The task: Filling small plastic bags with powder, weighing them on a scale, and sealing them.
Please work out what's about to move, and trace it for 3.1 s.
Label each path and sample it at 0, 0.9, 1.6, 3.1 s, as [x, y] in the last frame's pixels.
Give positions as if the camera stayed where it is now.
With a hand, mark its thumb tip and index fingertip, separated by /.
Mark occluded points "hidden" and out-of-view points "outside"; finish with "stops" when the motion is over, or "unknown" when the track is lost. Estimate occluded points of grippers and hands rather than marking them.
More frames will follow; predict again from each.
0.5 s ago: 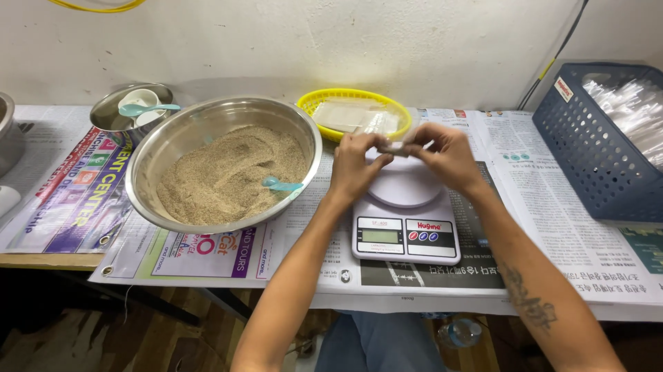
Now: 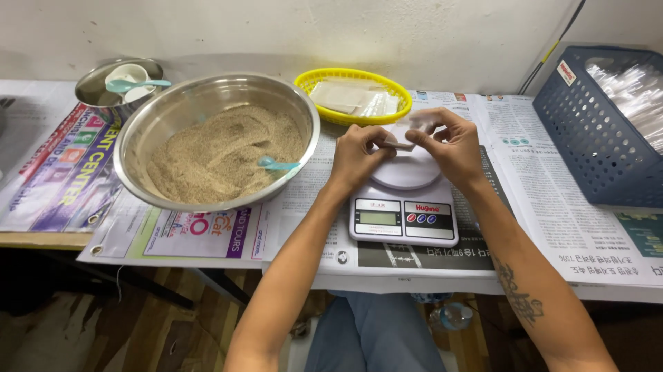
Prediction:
left hand: [398, 153]/[393, 143] [402, 143]/[398, 139] [392, 131]/[387, 129] [394, 149]/[388, 130]
right hand: [403, 129]/[414, 116] [391, 137]/[400, 129] [399, 144]/[399, 137] [398, 149]/[399, 145]

